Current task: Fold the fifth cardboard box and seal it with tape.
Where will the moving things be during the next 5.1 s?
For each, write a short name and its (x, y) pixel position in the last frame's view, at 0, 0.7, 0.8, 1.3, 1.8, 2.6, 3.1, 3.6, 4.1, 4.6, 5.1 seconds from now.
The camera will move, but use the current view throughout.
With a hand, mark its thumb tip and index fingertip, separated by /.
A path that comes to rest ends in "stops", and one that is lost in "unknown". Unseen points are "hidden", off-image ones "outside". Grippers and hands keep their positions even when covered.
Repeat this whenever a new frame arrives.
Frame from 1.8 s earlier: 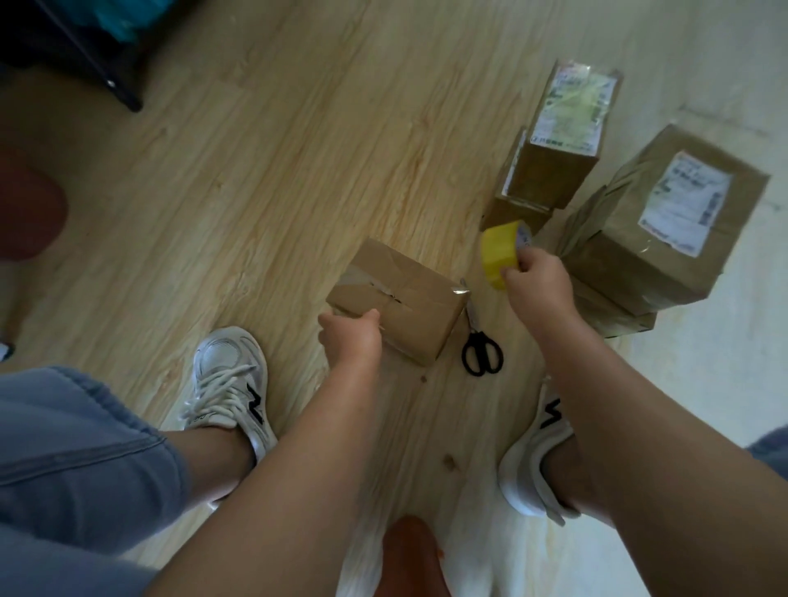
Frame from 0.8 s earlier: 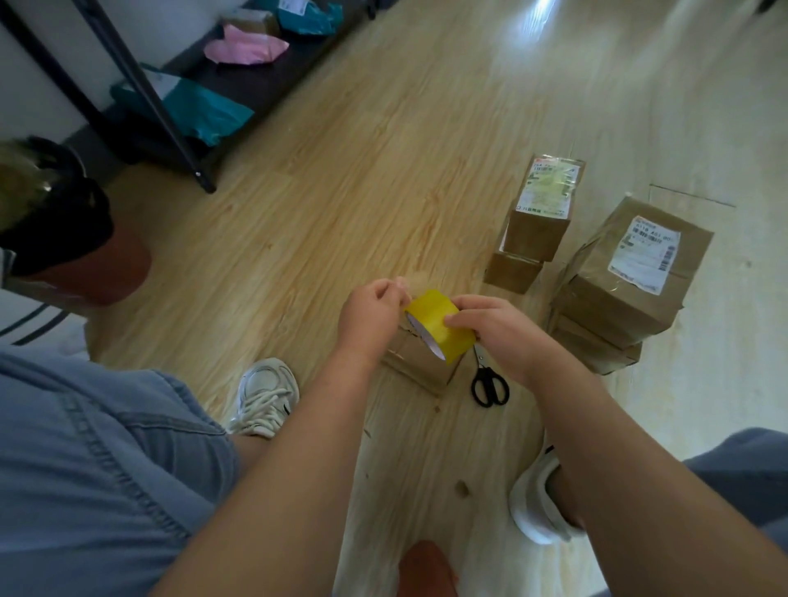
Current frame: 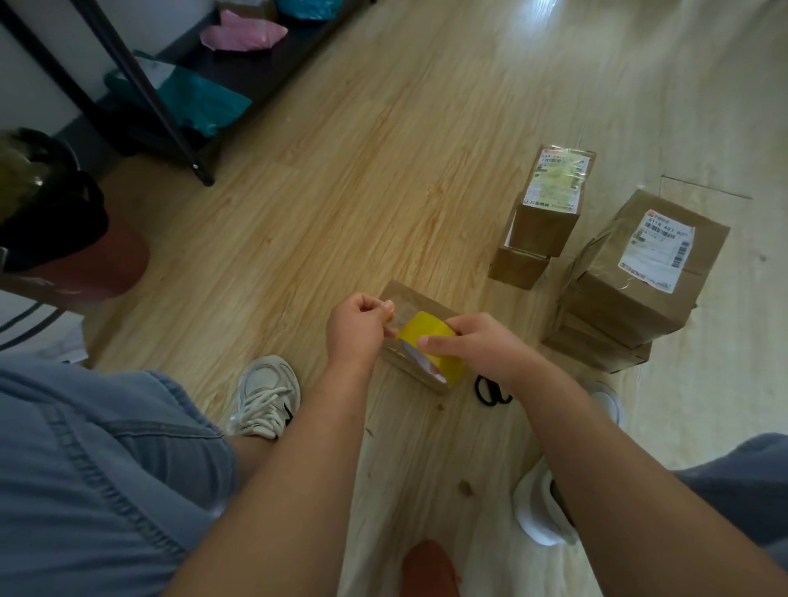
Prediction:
yellow tape roll: (431, 348) (452, 373) (449, 368) (464, 369) (464, 342) (457, 337) (460, 338) (465, 348) (463, 345) stops
left hand: (389, 305)/(388, 314) (360, 312)/(360, 316) (356, 311)/(356, 315) (342, 292)/(341, 296) (351, 287)/(350, 291) (371, 313)/(362, 328) (374, 299)/(376, 299) (411, 345)/(384, 308) (422, 349)/(397, 309) (391, 312)/(395, 295) (388, 310)/(380, 299)
right hand: (417, 341)/(429, 356) (420, 345)/(454, 371) (422, 338)/(456, 371) (437, 333)/(471, 361) (445, 312)/(476, 340) (443, 317)/(464, 341) (442, 314)/(465, 338) (443, 321)/(470, 352) (442, 319)/(468, 348) stops

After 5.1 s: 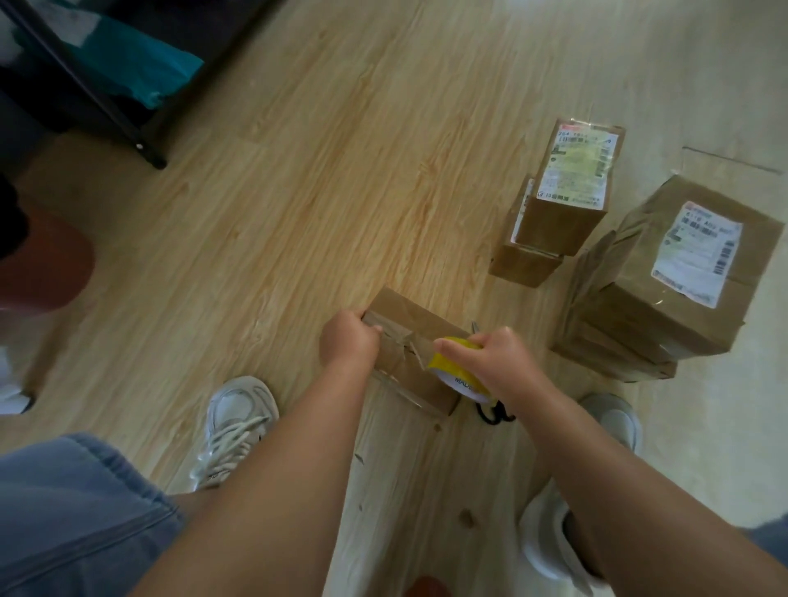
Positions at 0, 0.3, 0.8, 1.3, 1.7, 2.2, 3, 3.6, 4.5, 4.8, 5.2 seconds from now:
small brown cardboard box: (410, 348) (404, 351) (408, 350) (414, 357) (416, 357) (414, 354) (411, 358) (388, 346) (401, 335) stops
yellow tape roll: (462, 370) (461, 374) (512, 415) (496, 415) (493, 411) (492, 414) (473, 363) (443, 354) (449, 383) (447, 379) (451, 384)
left hand: (376, 324)/(367, 310) (387, 369)/(390, 327) (401, 378)/(382, 328) (415, 379)/(413, 335) (436, 391)/(412, 337) (448, 423)/(441, 355) (405, 391)/(400, 330) (376, 340)/(360, 310) (395, 344)/(387, 299) (396, 342)/(386, 298) (406, 380)/(388, 296)
right hand: (435, 339)/(465, 373) (430, 335)/(450, 379) (473, 379)/(512, 406) (478, 385)/(510, 412) (473, 381)/(501, 404) (473, 382)/(503, 406) (446, 326)/(471, 344) (418, 317)/(460, 352) (421, 343)/(452, 375) (423, 338)/(454, 373) (421, 345)/(451, 375)

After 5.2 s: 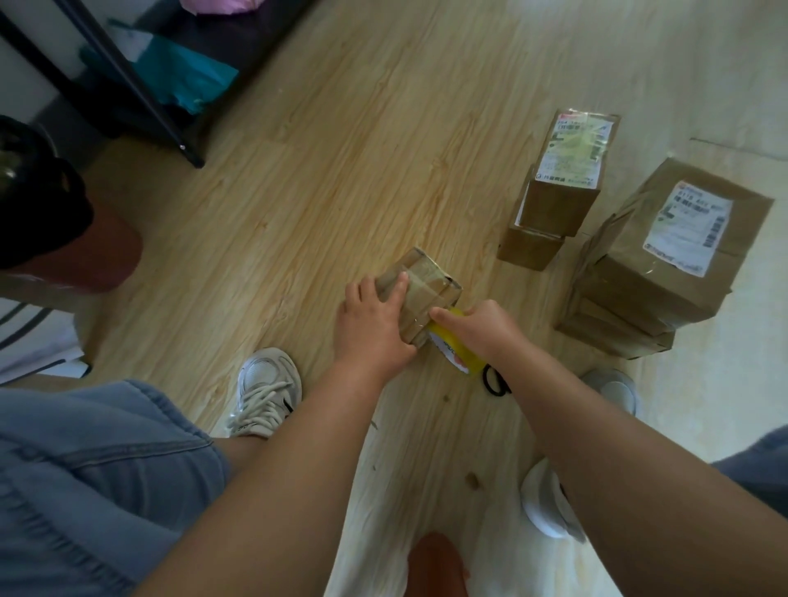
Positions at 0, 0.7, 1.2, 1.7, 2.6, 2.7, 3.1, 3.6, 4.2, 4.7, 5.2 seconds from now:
small brown cardboard box: (414, 295) (394, 287) (392, 287) (404, 307) (402, 306) (401, 305) (395, 300) (392, 308) stops
yellow tape roll: (457, 343) (432, 313) (439, 331) (461, 347) (469, 357) (467, 357) (450, 349) (449, 348) (454, 348) (454, 351) (461, 355)
left hand: (416, 342)/(401, 267) (389, 313)/(376, 248) (381, 300)/(372, 243) (389, 310)/(382, 261) (368, 300)/(366, 274) (367, 295)/(366, 272) (354, 286)/(353, 243) (381, 302)/(371, 266) (384, 312)/(380, 262) (398, 321)/(395, 285) (396, 351)/(412, 305)
right hand: (429, 309)/(457, 336) (419, 286)/(423, 309) (432, 305)/(442, 338) (450, 319)/(468, 356) (456, 325)/(480, 353) (454, 323)/(476, 352) (439, 312)/(457, 333) (421, 303)/(441, 334) (442, 321)/(458, 342) (446, 324)/(453, 343) (437, 319)/(448, 348)

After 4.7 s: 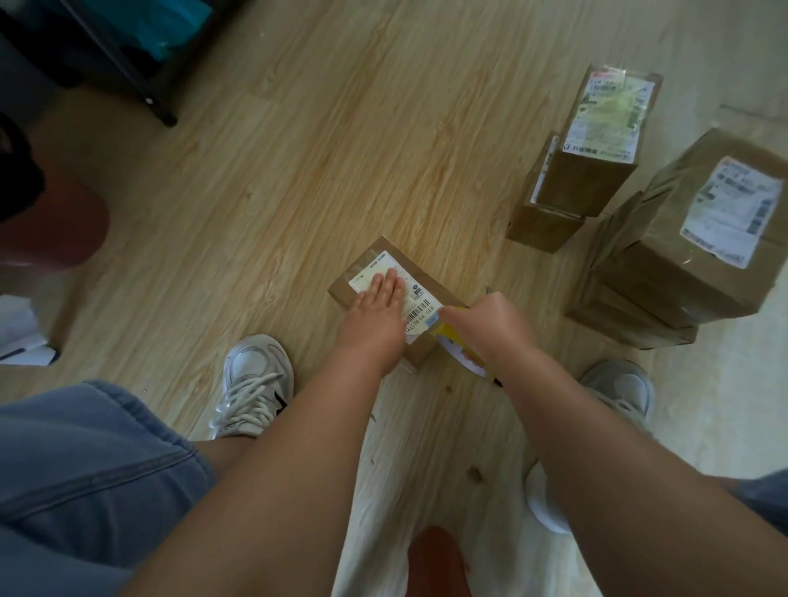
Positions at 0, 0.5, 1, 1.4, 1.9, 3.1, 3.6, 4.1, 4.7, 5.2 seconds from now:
small brown cardboard box: (395, 300) (395, 300) (398, 298) (400, 299) (399, 299) (426, 316) (405, 309) (400, 297) (407, 293) (405, 290)
yellow tape roll: (462, 346) (471, 351) (477, 361) (474, 361) (465, 358) (475, 299) (421, 274) (427, 291) (463, 335) (459, 333)
left hand: (399, 310)/(396, 269) (397, 342)/(415, 292) (399, 350)/(436, 299) (400, 351)/(437, 300) (413, 340)/(437, 300) (408, 331)/(409, 301) (420, 328)/(402, 277) (421, 333)/(356, 248) (424, 327)/(368, 247) (419, 337)/(412, 264)
right hand: (453, 315)/(461, 337) (445, 312)/(455, 342) (457, 328)/(469, 347) (458, 323)/(475, 344) (452, 331)/(470, 358) (471, 252)/(491, 288) (411, 227)/(447, 264) (404, 240)/(443, 275) (439, 288)/(473, 315) (434, 290)/(462, 322)

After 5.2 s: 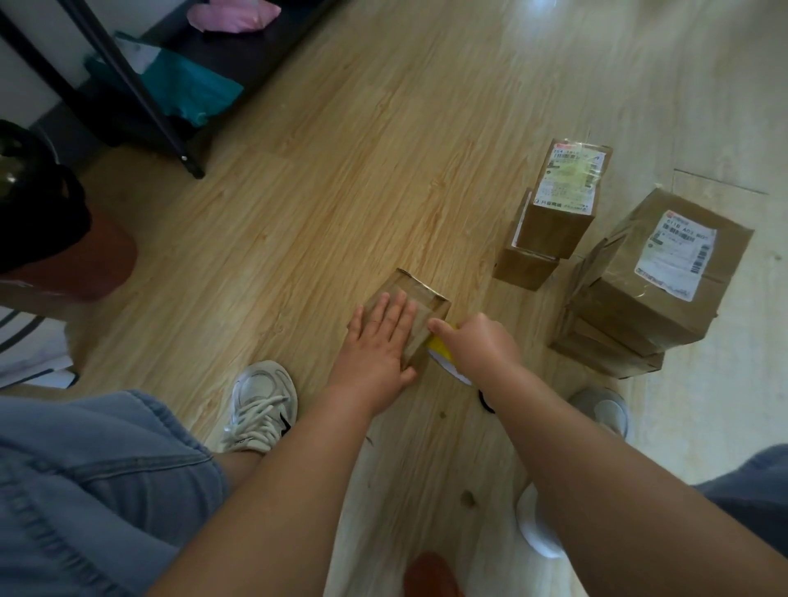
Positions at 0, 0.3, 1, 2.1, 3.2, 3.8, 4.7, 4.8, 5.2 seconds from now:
small brown cardboard box: (403, 318) (401, 315) (375, 302) (379, 303) (395, 315) (399, 320) (396, 328) (394, 327) (389, 327)
yellow tape roll: (451, 357) (445, 358) (410, 308) (426, 330) (442, 350) (463, 364) (455, 360) stops
left hand: (415, 360)/(409, 294) (410, 359)/(398, 296) (378, 322)/(360, 264) (380, 312)/(360, 266) (370, 312)/(355, 289) (369, 312)/(363, 298) (401, 336)/(387, 302) (412, 346)/(409, 311) (419, 358)/(419, 323)
right hand: (428, 318)/(453, 348) (425, 318)/(449, 348) (412, 294)/(413, 319) (411, 305)/(437, 342) (437, 337)/(462, 365) (449, 344)/(472, 375) (443, 344)/(465, 362) (441, 344)/(463, 363) (442, 337)/(461, 349)

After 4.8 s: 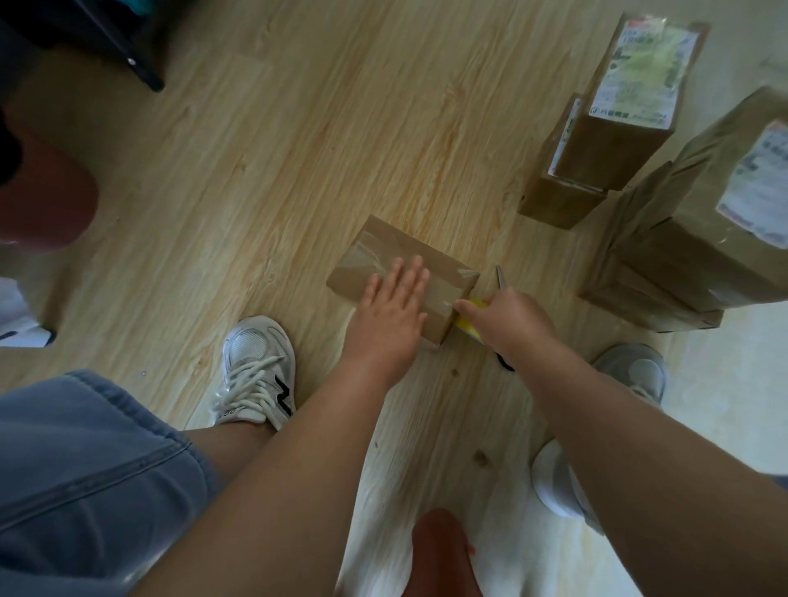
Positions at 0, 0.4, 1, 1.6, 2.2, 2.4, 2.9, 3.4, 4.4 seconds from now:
small brown cardboard box: (401, 279) (396, 280) (384, 287) (377, 297) (373, 307) stops
yellow tape roll: (473, 320) (473, 316) (474, 308) (475, 289) (473, 279) (475, 279) (467, 281) stops
black-handled scissors: (504, 353) (504, 353) (504, 353) (504, 353) (504, 353) (504, 353) (518, 328) (520, 333) (481, 353)
left hand: (423, 302)/(419, 260) (432, 316)/(431, 275) (436, 311)/(435, 267) (434, 306)/(420, 262) (433, 305)/(408, 266) (429, 304)/(415, 263) (430, 308)/(433, 273) (431, 309)/(433, 273) (417, 322)/(403, 274)
right hand: (457, 299)/(482, 320) (459, 292)/(480, 302) (462, 285)/(470, 292) (465, 278)/(483, 284) (456, 269)/(469, 252) (469, 258)/(485, 237) (509, 341)/(533, 339) (518, 342)/(527, 357) (470, 361)/(479, 376)

